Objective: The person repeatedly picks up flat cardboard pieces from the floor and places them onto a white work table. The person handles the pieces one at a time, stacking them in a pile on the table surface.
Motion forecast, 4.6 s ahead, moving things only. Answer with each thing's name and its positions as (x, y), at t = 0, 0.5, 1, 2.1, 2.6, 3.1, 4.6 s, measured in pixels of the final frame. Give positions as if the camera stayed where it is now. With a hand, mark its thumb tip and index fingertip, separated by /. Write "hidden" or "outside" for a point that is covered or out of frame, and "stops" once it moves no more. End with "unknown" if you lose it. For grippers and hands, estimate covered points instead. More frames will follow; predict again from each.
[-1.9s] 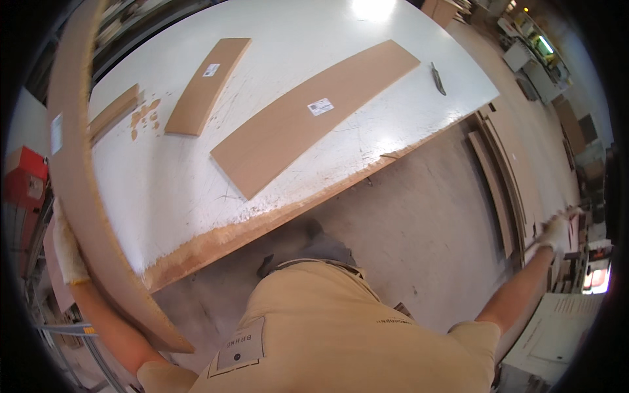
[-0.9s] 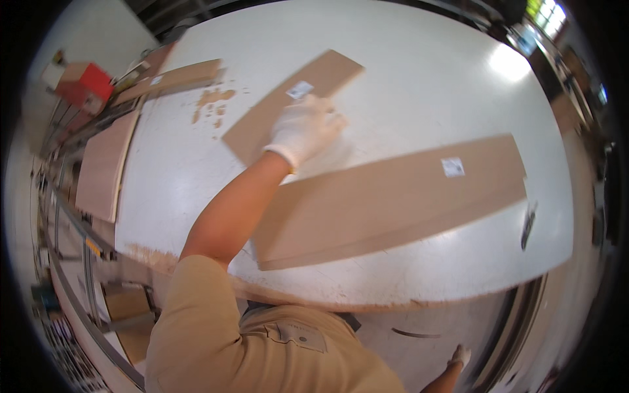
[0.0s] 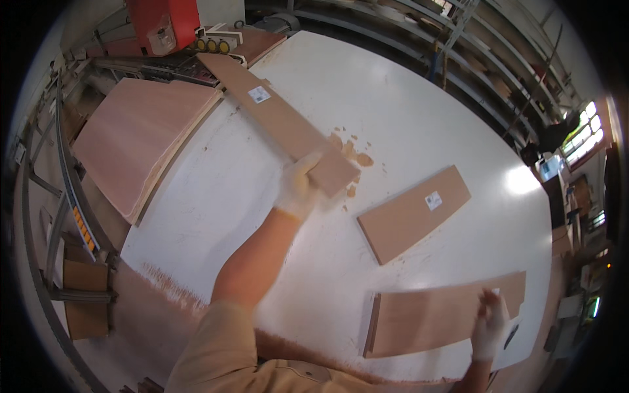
long narrow brown plank: (278, 120) (229, 342) hidden hidden hidden hidden hidden
left hand: (315, 153)/(316, 142) outside/(250, 368) outside unknown
right hand: (483, 307)/(486, 294) (228, 225)/(211, 231) outside (223, 382)/(216, 380) outside/(242, 388) (262, 307)/(256, 285) (302, 321)/(299, 305)

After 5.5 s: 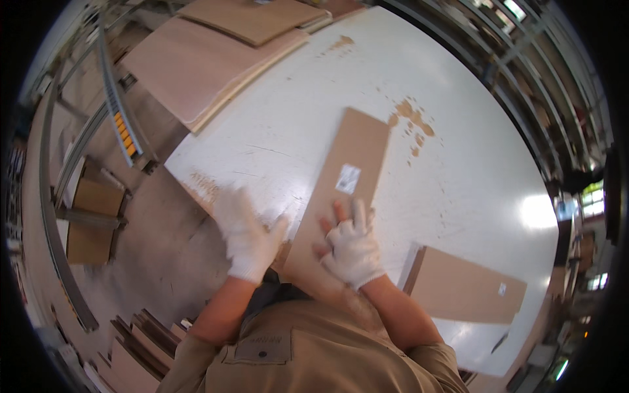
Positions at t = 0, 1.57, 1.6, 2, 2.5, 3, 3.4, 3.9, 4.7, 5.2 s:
short brown board: (339, 196) outside outside outside (160, 280) (482, 305) (490, 291) stops
wide brown panel: (254, 18) (254, 18) (254, 18) (254, 18) (254, 18) (254, 18) (254, 18) (365, 73) (416, 193) (95, 207)
left hand: (275, 218)/(243, 193) outside outside outside (172, 341)/(177, 330) (345, 329)/(337, 321) (325, 195)/(318, 190) (330, 87)/(332, 83) (290, 206)/(308, 193) (53, 248)/(60, 212)
right hand: (318, 244)/(323, 215) (182, 319)/(174, 315) (174, 321)/(167, 317) (148, 373)/(136, 367) (201, 284)/(214, 281) (477, 311)/(482, 308) (471, 322)/(468, 320) (443, 301)/(448, 290) (478, 159)/(471, 141) (208, 356)/(161, 266)

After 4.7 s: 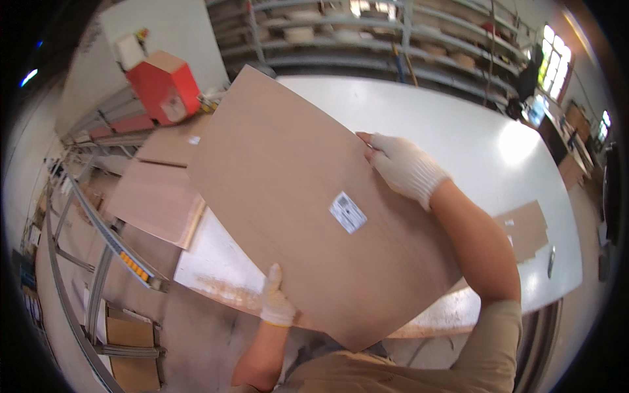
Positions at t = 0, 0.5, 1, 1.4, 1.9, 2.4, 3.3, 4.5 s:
wide brown panel: (319, 206) (152, 246) outside hidden hidden hidden hidden hidden
medium brown panel: (175, 142) (175, 142) (175, 142) hidden hidden hidden (237, 157) (156, 382)
left hand: (271, 265)/(285, 252) (102, 331)/(102, 311) unknown
right hand: (371, 153)/(366, 144) (203, 328)/(175, 286) outside outside outside outside (295, 195)/(291, 192) (139, 318)/(125, 313)

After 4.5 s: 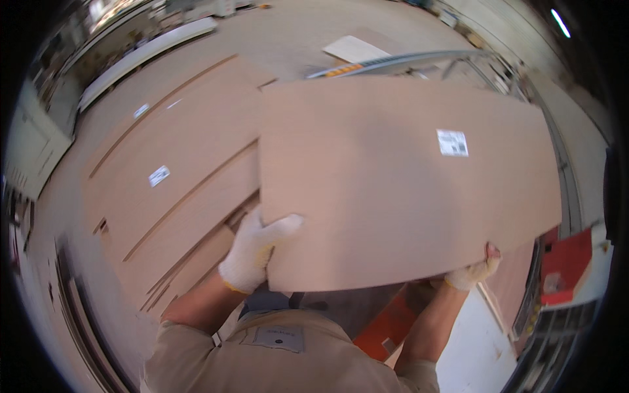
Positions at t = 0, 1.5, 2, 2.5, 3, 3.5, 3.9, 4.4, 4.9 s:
medium brown panel: (403, 182) (206, 183) stops
narrow brown plank: hidden (528, 321) (528, 321) (499, 363) (488, 281) (259, 209) (230, 186) (229, 190) (221, 198)
left hand: (292, 218)/(299, 206) (185, 118)/(186, 109) (371, 311)/(374, 302) (358, 344)/(352, 333) (446, 338)/(452, 299) (213, 253)/(217, 223) (196, 257)/(182, 226) (176, 260)/(163, 232) (163, 278)/(139, 256)
right hand: (484, 248)/(485, 219) (344, 292)/(348, 276) (471, 384)/(479, 387) (475, 381)/(481, 380) (405, 351)/(414, 330) (290, 180)/(289, 184) (258, 188)/(267, 194) (268, 172)/(270, 152) (299, 130)/(313, 120)

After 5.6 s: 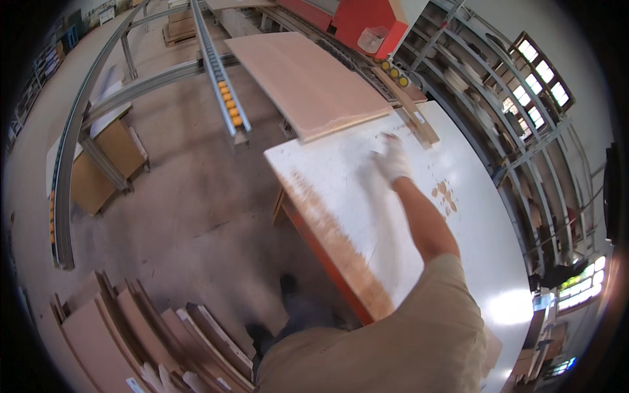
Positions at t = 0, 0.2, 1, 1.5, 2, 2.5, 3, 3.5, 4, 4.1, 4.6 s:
slim brown plank: (408, 106) (408, 111) (406, 122) (125, 363) outside outside outside stops
large square brown panel: hidden hidden (203, 49) (203, 49) (203, 49) (203, 49) (203, 49) (203, 49) (357, 92) (365, 93) (321, 165)
left hand: (188, 370)/(162, 363) (234, 306)/(221, 285) (287, 277)/(266, 260) (135, 352)/(127, 341) outside outside outside (282, 193)/(273, 188) (314, 152)/(313, 159) (309, 161)/(308, 167) (264, 240)/(259, 223)
right hand: (371, 156)/(383, 136) (422, 154)/(437, 140) (375, 168)/(388, 150) (199, 383)/(195, 366) outside (243, 319)/(235, 316) (293, 231)/(282, 223) (379, 199)/(376, 195) (408, 169)/(407, 163) (427, 149)/(430, 142) (417, 145)/(406, 152)

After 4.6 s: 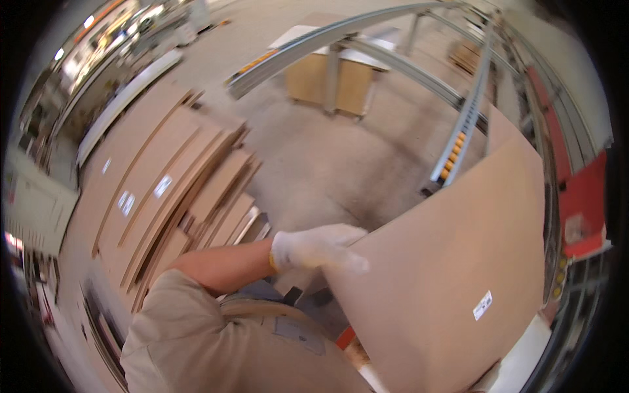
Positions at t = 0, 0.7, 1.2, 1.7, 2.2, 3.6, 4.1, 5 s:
large square brown panel: (457, 280) (182, 168) (151, 183) (148, 194) (168, 133) hidden hidden hidden
small brown panel: hidden hidden hidden hidden hidden (550, 279) (550, 279) (543, 301)
left hand: (363, 267)/(376, 254) (92, 198)/(98, 187) (94, 211)/(100, 207) (94, 223)/(100, 230) (115, 190)/(121, 201) (474, 315)/(469, 310) (514, 293)/(507, 298) (511, 329)/(522, 318)
right hand: (508, 350)/(497, 344) (355, 194)/(312, 157) (173, 180)/(174, 161) (162, 210)/(168, 217) (231, 304)/(246, 302) (385, 379)/(395, 380) outside (511, 354)/(511, 350)

